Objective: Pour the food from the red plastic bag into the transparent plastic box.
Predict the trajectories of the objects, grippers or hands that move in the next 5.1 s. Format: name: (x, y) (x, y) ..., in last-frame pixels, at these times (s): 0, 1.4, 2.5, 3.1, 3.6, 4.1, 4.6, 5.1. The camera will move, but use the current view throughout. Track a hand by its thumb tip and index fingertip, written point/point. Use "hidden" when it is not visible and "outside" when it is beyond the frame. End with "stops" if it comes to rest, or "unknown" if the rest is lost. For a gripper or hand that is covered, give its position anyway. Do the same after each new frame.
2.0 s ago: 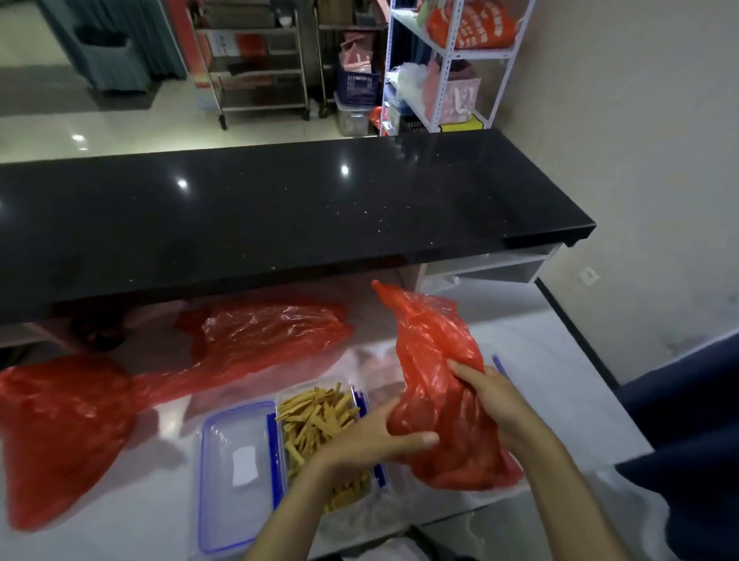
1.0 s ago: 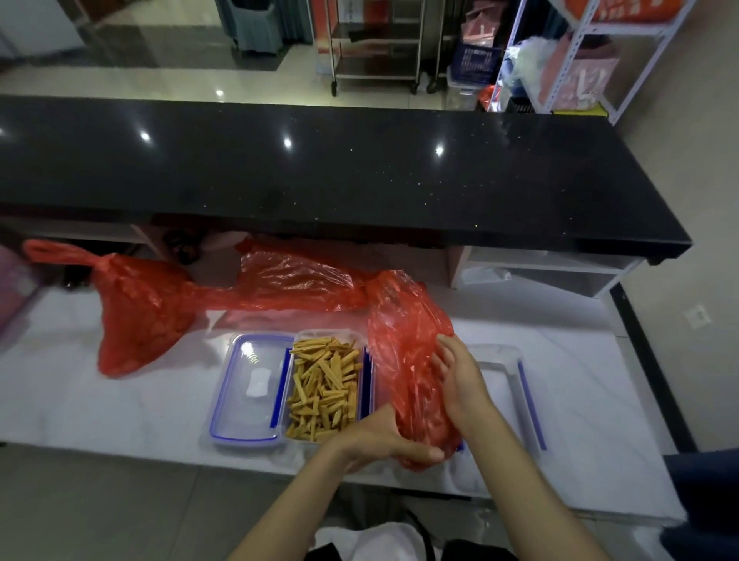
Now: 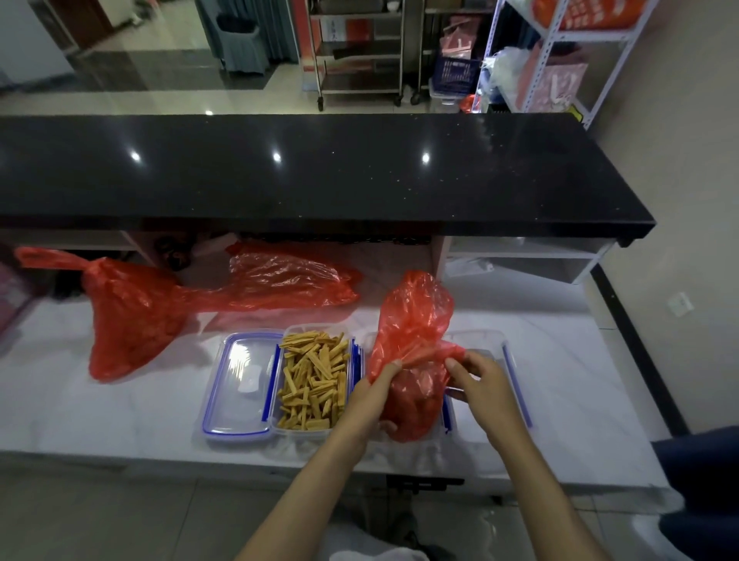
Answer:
red plastic bag (ginger bag): (413, 356) (416, 345) (411, 357) (401, 353) (411, 336) (408, 329) (406, 302) (411, 246)
left hand: (401, 358)/(403, 368) (380, 343)/(360, 378) (373, 323)/(364, 361) (373, 303)/(371, 328) (387, 330)/(399, 337) (394, 329)/(376, 297) (398, 339)/(412, 334) (417, 296)/(424, 304)
right hand: (449, 360)/(443, 356) (473, 319)/(460, 323) (455, 320)/(455, 332) (458, 304)/(458, 321) (408, 352)/(423, 308) (421, 318)/(420, 305) (417, 304)/(421, 286) (406, 334)/(420, 298)

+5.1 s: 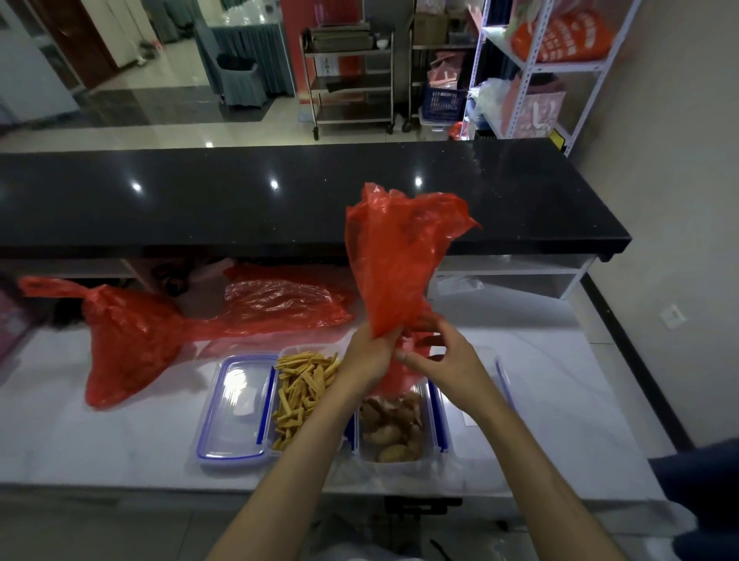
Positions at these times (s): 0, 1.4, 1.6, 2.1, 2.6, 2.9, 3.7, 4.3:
red plastic bag (ginger bag): (398, 266) (405, 291) (417, 291) (421, 291) (416, 298) (418, 293) (428, 291) (430, 286)
left hand: (405, 313)/(413, 320) (376, 351)/(380, 346) (373, 345)/(376, 351) (359, 338)/(373, 349) (353, 342)/(365, 356) (355, 344)/(365, 355) (359, 343)/(377, 352) (357, 337)/(367, 358)
right hand: (395, 349)/(408, 315) (408, 346)/(420, 333) (415, 353)/(423, 335) (438, 342)/(439, 339) (421, 378)/(422, 377) (430, 360)/(424, 349) (406, 375)/(419, 360) (426, 368)/(427, 373)

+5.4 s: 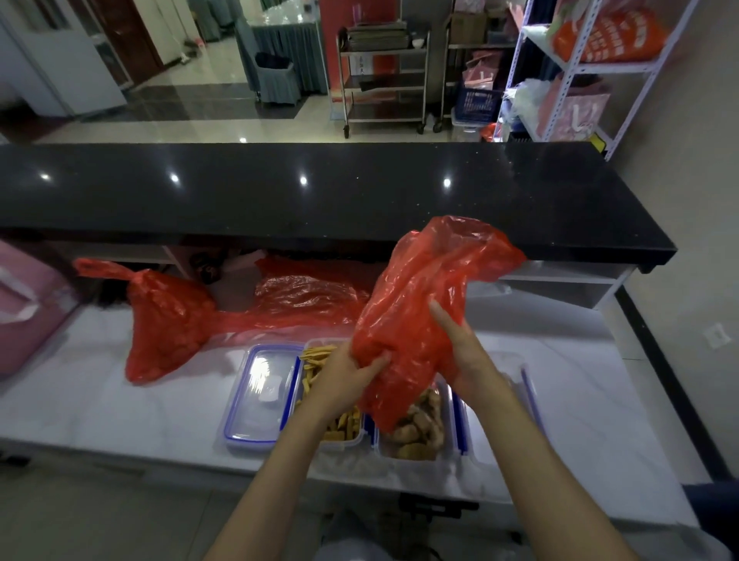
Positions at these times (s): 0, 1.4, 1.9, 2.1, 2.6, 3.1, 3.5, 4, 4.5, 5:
red plastic bag (ginger bag): (421, 310) (295, 348) (217, 274) (180, 263) (153, 270) (194, 266) (244, 263) (238, 265) (137, 257) (137, 257)
left hand: (395, 350)/(390, 341) (341, 355)/(350, 342) (281, 316)/(293, 278) (252, 301)/(259, 290) (220, 306)/(233, 296) (214, 312)/(236, 292) (251, 314)/(286, 277) (273, 328)/(280, 290) (199, 323)/(205, 302) (155, 281)/(122, 265)
right hand: (423, 306)/(425, 295) (357, 348)/(352, 313) (324, 302)/(327, 304) (308, 314)/(313, 246) (305, 308)/(304, 303) (348, 313)/(342, 298) (373, 323)/(367, 290) (335, 335)/(350, 283) (280, 338)/(275, 319) (246, 343)/(240, 333)

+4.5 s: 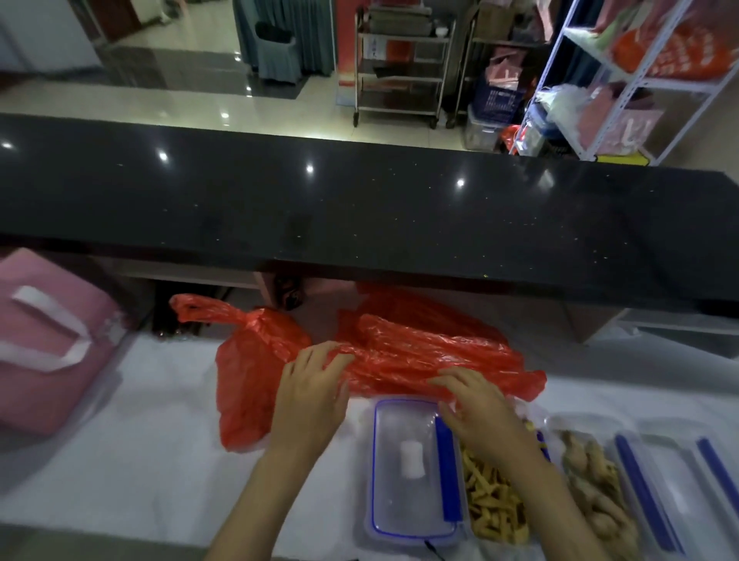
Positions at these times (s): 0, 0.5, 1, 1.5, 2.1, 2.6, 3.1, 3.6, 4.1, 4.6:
red plastic bag with long handles: (254, 370) (264, 363) (279, 351) (345, 424) (341, 442) (346, 432) (343, 410) (350, 412) (348, 347) (542, 408)
left hand: (339, 385)/(348, 359) (281, 329)/(235, 306) (257, 309)/(255, 293) (346, 378)/(347, 366) (355, 408)/(350, 386) (339, 367)/(340, 352) (288, 343)/(283, 342) (352, 381)/(358, 361) (359, 304)/(373, 306) (589, 351)/(601, 350)
right hand: (441, 404)/(428, 378) (408, 415)/(393, 398) (388, 380)/(374, 366) (347, 381)/(340, 355) (356, 391)/(357, 387) (368, 373)/(367, 362) (418, 341)/(418, 344) (359, 361)/(357, 350) (347, 405)/(359, 344) (562, 393)/(552, 419)

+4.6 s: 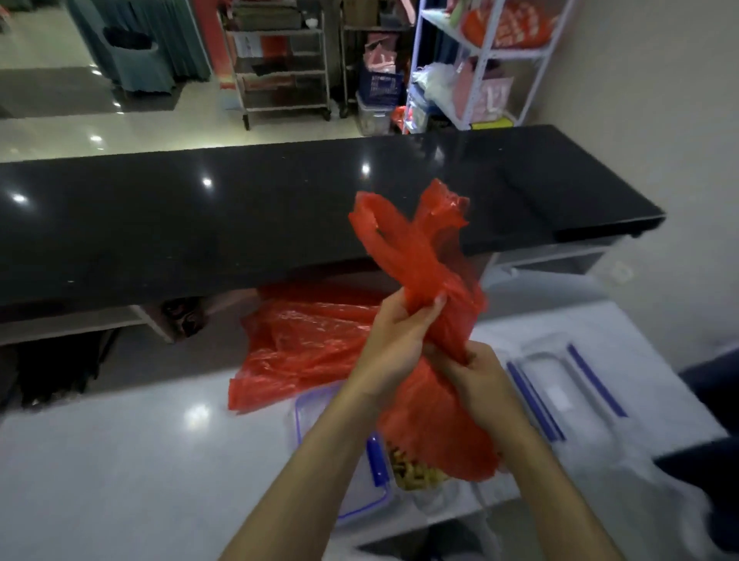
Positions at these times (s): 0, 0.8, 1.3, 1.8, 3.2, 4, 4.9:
red plastic bag with long handles: (433, 359) (668, 355) (612, 351) (594, 355) (584, 357) (606, 339) (583, 359)
left hand: (440, 299)/(451, 296) (649, 368)/(649, 358) (604, 375)/(595, 373) (569, 371)/(561, 357) (619, 437)/(593, 411) (614, 399)/(609, 398) (575, 409)/(573, 406)
right hand: (424, 341)/(429, 366) (669, 328)/(647, 333) (607, 336)/(597, 340) (650, 385)/(642, 371) (634, 446)/(620, 390) (656, 377)/(633, 366) (640, 396)/(631, 385)

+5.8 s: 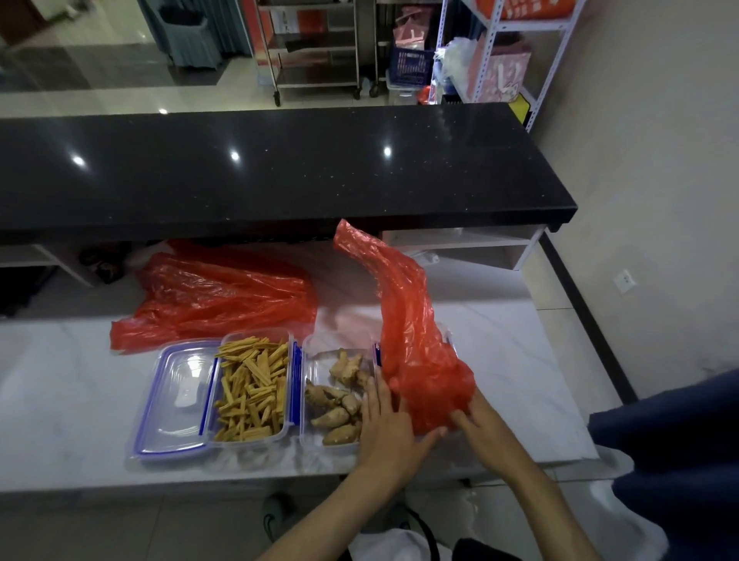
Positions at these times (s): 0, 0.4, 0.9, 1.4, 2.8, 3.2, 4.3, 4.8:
red plastic bag with long handles: (418, 347) (423, 349) (427, 349) (418, 355) (437, 354) (439, 344) (440, 349) (447, 353)
left hand: (447, 426)/(403, 366) (426, 405)/(433, 395) (420, 386)/(424, 385) (433, 434)/(412, 382) (407, 394)/(420, 362) (396, 372)/(409, 370) (408, 352)/(411, 394) (427, 377)/(453, 348)
right hand: (441, 400)/(446, 364) (465, 386)/(457, 411) (469, 365)/(461, 382) (468, 409)/(457, 393) (469, 379)/(462, 383) (467, 360)/(463, 377) (466, 361)/(463, 359) (449, 376)/(456, 360)

